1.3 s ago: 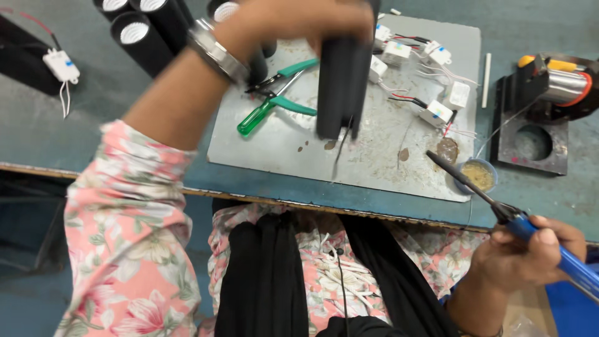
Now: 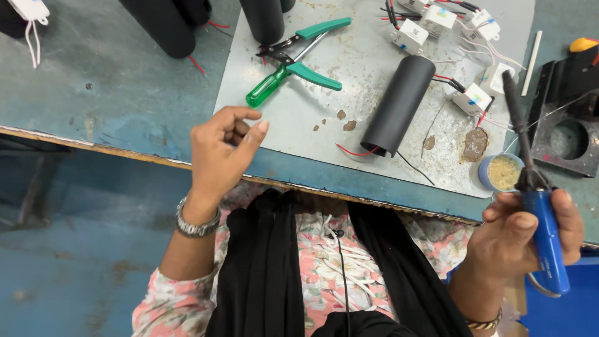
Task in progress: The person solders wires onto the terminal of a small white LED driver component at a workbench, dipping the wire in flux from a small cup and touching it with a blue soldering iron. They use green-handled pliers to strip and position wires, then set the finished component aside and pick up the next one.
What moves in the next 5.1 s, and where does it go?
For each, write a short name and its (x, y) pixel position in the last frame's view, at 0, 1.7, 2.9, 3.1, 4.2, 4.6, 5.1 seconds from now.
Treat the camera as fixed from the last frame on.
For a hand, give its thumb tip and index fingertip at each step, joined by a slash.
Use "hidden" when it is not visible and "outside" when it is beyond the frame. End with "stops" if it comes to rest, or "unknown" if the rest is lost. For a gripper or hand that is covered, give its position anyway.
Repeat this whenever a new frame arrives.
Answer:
blue soldering iron: (535, 192) outside outside outside hidden hidden hidden
white LED driver with wires: (497, 79) hidden (416, 4) (339, 143) hidden hidden hidden
right hand: (526, 223)/(553, 198) outside/(594, 291) outside outside (311, 167)/(314, 159) (329, 151)/(330, 148) (319, 104)/(311, 6)

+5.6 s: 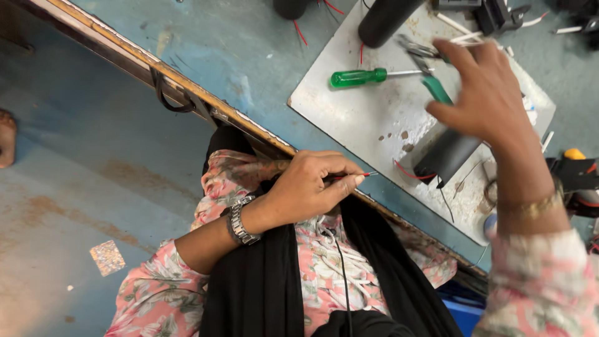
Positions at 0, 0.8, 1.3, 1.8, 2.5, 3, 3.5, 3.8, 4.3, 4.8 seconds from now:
green-handled wire stripper pliers: (432, 70) (383, 201) (384, 199) (383, 197) (379, 201) (368, 208) (365, 209) (365, 206) (483, 147) (407, 48)
left hand: (358, 180)/(361, 174) (359, 171)/(363, 166) (360, 171)/(363, 167) (359, 172)/(362, 166) (355, 175)/(358, 169) (340, 179)/(345, 173) (337, 180)/(342, 176) (341, 177)/(344, 174) (346, 174)/(350, 167) (348, 160)/(346, 158)
right hand: (433, 107)/(441, 44) (374, 240)/(363, 176) (374, 239)/(366, 175) (373, 239)/(363, 180) (373, 241)/(361, 181) (363, 241)/(348, 189) (358, 244)/(342, 193) (359, 241)/(345, 194) (463, 175)/(467, 113) (371, 63)/(408, 6)

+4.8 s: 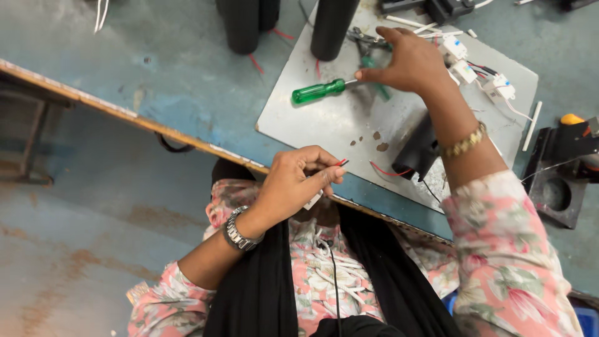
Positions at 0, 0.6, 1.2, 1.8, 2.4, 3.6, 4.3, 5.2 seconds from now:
white LED driver with wires: (313, 198) (277, 84) (313, 137) (310, 125) hidden (314, 166) hidden hidden
green-handled wire stripper pliers: (373, 54) (381, 68) stops
small blue flux cup: (506, 212) (506, 212) (506, 212) (506, 212) (506, 212) (450, 216) (376, 191) (380, 196)
left hand: (340, 169)/(339, 167) (316, 102)/(312, 98) (333, 164)/(338, 159) (337, 150)/(335, 147) (332, 180)/(333, 174) (329, 182)/(328, 178) (351, 197)/(343, 196) (352, 197)/(345, 197)
right hand: (348, 74)/(372, 15) (511, 235)/(533, 215) (479, 232)/(496, 218) (470, 230)/(484, 218) (341, 179)/(339, 173) (418, 227)/(516, 221) (369, 218)/(435, 173) (374, 217)/(440, 181)

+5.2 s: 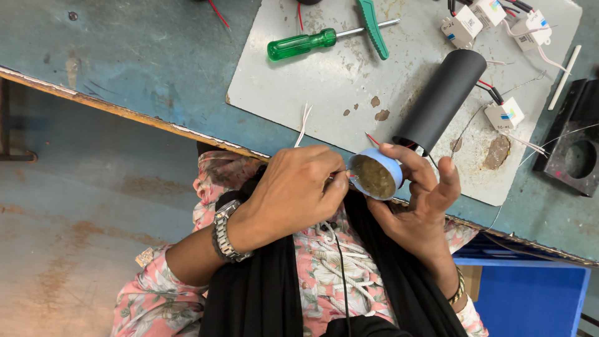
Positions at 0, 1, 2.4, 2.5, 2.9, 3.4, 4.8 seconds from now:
white LED driver with wires: hidden hidden (317, 98) (308, 95) (309, 107) (322, 105) (320, 110)
small blue flux cup: (374, 175) (378, 175) (515, 184) stops
left hand: (343, 175)/(336, 174) (346, 177)/(337, 174) (329, 142)/(329, 137) (328, 140)/(328, 136) (341, 158)/(338, 154) (346, 164)/(349, 158) (348, 168)/(344, 162)
right hand: (369, 190)/(445, 157) (369, 190)/(448, 152) (391, 151)/(384, 134) (393, 151)/(385, 133) (393, 158)/(382, 148) (396, 164)/(384, 147) (473, 205)/(512, 197)

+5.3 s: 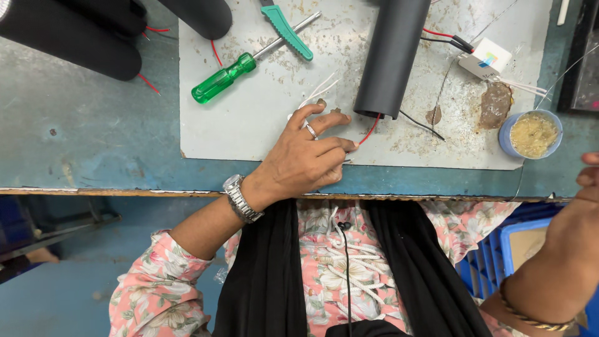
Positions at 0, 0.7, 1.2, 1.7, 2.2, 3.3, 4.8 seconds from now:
blue soldering iron: hidden hidden outside outside outside (504, 96) (570, 174)
white LED driver with wires: (291, 118) (285, 119) (294, 117) (297, 116) (304, 112) stops

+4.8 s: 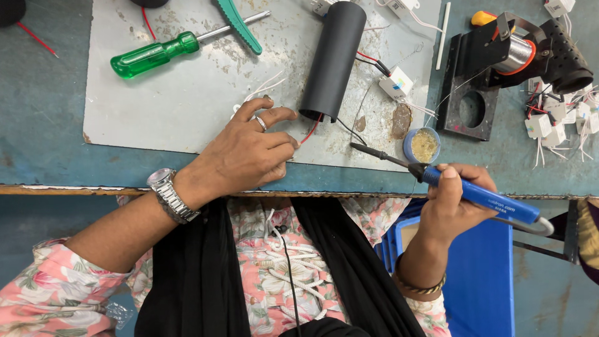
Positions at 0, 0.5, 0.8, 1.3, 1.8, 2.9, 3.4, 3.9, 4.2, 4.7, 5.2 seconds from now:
blue soldering iron: (440, 178) (447, 146) (447, 156) (420, 192) (394, 189) (391, 176) (387, 182) (395, 181) (394, 180) (435, 176) (386, 117)
left hand: (283, 160)/(279, 154) (283, 158)/(283, 152) (285, 157)/(282, 152) (288, 161)/(286, 155) (285, 159)/(282, 155) (284, 159)/(280, 155) (282, 162)/(279, 154) (280, 161)/(278, 155) (278, 161)/(278, 154) (276, 160)/(276, 155) (270, 168)/(271, 161)
right hand: (451, 168)/(451, 172) (458, 130)/(452, 137) (460, 145)/(457, 150) (435, 190)/(439, 185) (400, 186)/(403, 181) (390, 165)/(388, 168) (378, 175)/(406, 175) (400, 176)/(430, 169) (394, 172)/(414, 169) (467, 183)/(451, 180) (365, 142)/(377, 128)

